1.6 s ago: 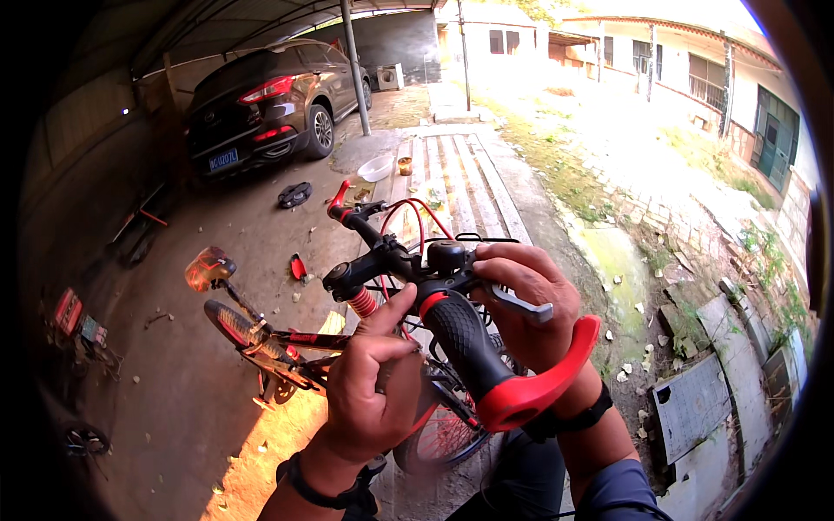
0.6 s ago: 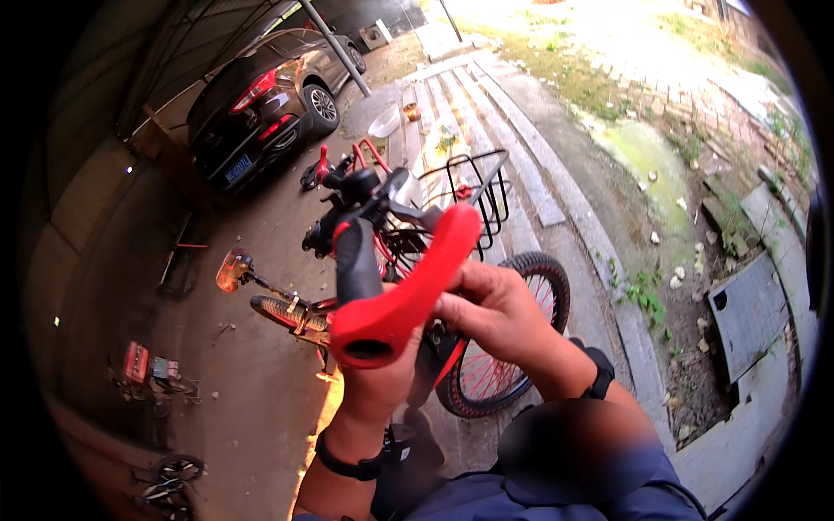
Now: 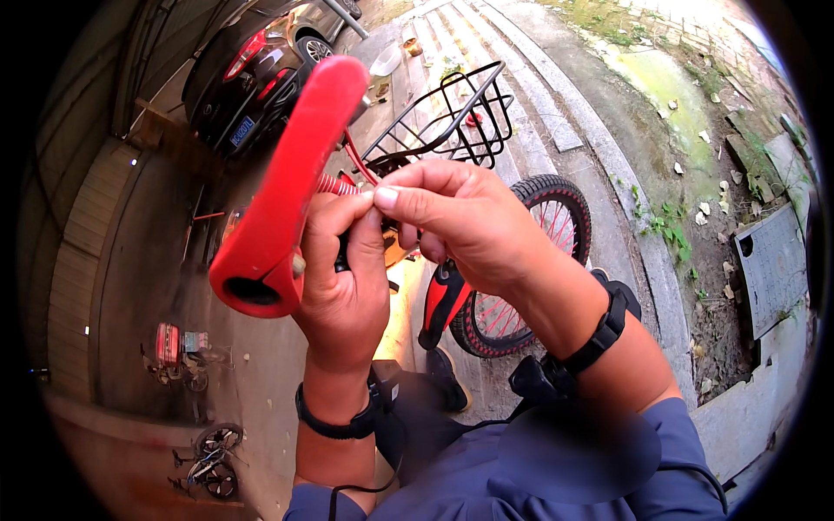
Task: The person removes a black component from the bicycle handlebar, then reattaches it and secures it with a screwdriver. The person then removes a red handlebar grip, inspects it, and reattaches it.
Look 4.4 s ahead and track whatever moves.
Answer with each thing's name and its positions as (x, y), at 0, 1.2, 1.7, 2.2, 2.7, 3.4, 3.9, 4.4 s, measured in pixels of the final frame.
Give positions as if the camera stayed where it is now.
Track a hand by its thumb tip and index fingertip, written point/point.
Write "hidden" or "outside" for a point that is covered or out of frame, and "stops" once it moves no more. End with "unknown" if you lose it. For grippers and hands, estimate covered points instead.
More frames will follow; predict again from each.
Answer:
red and black bicycle: (397, 237) (388, 231) (381, 231) (394, 227) (405, 237) (392, 232) (416, 246) (395, 233)
black folding multi-tool: (343, 251) (317, 268) (322, 275) (322, 289) hidden hidden hidden hidden
left hand: (380, 209)/(373, 198) (340, 233)/(325, 217) (348, 245)/(332, 229) (345, 254)/(329, 238) (316, 252)/(300, 235) outside (274, 203)/(274, 179) (316, 102)/(316, 101)
right hand: (381, 191)/(369, 199) (342, 110)/(336, 125) (345, 110)/(338, 122) (338, 119)/(360, 91) (354, 123)/(338, 77) (396, 121)/(374, 83) (401, 120)/(379, 86) (399, 129)/(374, 86)

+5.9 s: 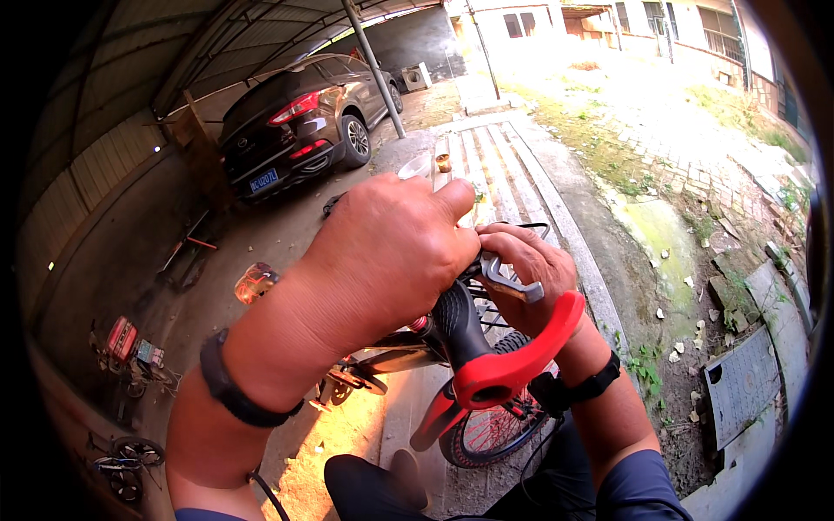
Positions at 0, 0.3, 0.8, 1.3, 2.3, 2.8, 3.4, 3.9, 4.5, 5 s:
left hand: (450, 251)/(442, 249) (436, 257)/(438, 248) (444, 260)/(438, 253) (444, 254)/(441, 251) (450, 249)/(442, 247) (454, 251)/(443, 248) (426, 266)/(445, 259) (417, 288)/(459, 268) (408, 288)/(453, 262) (401, 236)/(439, 205)
right hand: (486, 273)/(479, 241) (486, 272)/(478, 241) (488, 273)/(480, 240) (488, 272)/(479, 238) (486, 274)/(476, 241) (485, 274)/(476, 243) (483, 273)/(476, 244) (483, 276)/(479, 245) (465, 286)/(484, 239) (468, 288)/(482, 243)

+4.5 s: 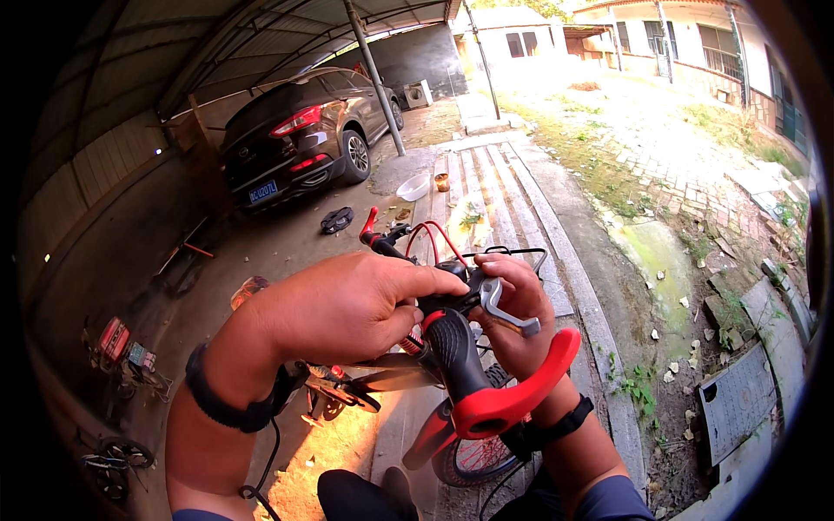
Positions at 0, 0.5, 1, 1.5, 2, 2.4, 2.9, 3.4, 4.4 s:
left hand: (407, 313)/(453, 289) (403, 263)/(440, 234) (449, 251)/(465, 231) (455, 257)/(469, 227) (455, 252)/(467, 230) (454, 253)/(467, 238) (461, 251)/(471, 235) (470, 260)/(467, 258) (440, 289)/(441, 280)
right hand: (463, 311)/(483, 265) (466, 313)/(481, 270) (472, 308)/(479, 270) (471, 308)/(479, 269) (470, 309)/(478, 270) (468, 311)/(481, 269) (469, 307)/(482, 265) (465, 299)/(479, 289) (460, 302)/(477, 284)

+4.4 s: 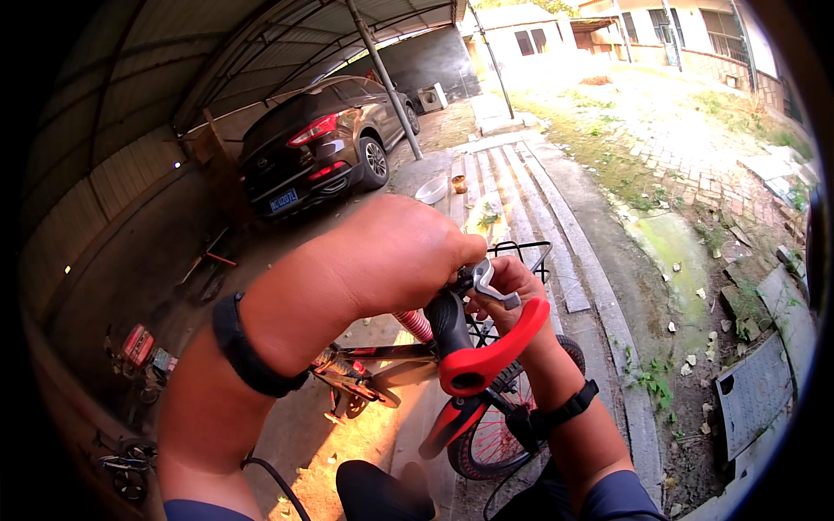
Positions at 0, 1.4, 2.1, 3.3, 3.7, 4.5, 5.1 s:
red and black bicycle: (424, 357) (418, 361) (417, 362) (458, 363) (458, 363) (458, 363) hidden
black folding multi-tool: hidden hidden hidden (343, 409) (226, 431) (135, 431) (100, 477)
left hand: (441, 275)/(442, 268) (444, 277)/(446, 275) (443, 281)/(441, 278) (358, 399)/(359, 391) (357, 406)/(358, 403) (121, 430)/(131, 436) unknown
right hand: (465, 291)/(480, 274) (465, 293)/(479, 275) (462, 298)/(477, 281) (468, 453)/(473, 447) (370, 448)/(382, 439) (129, 428)/(141, 439) unknown

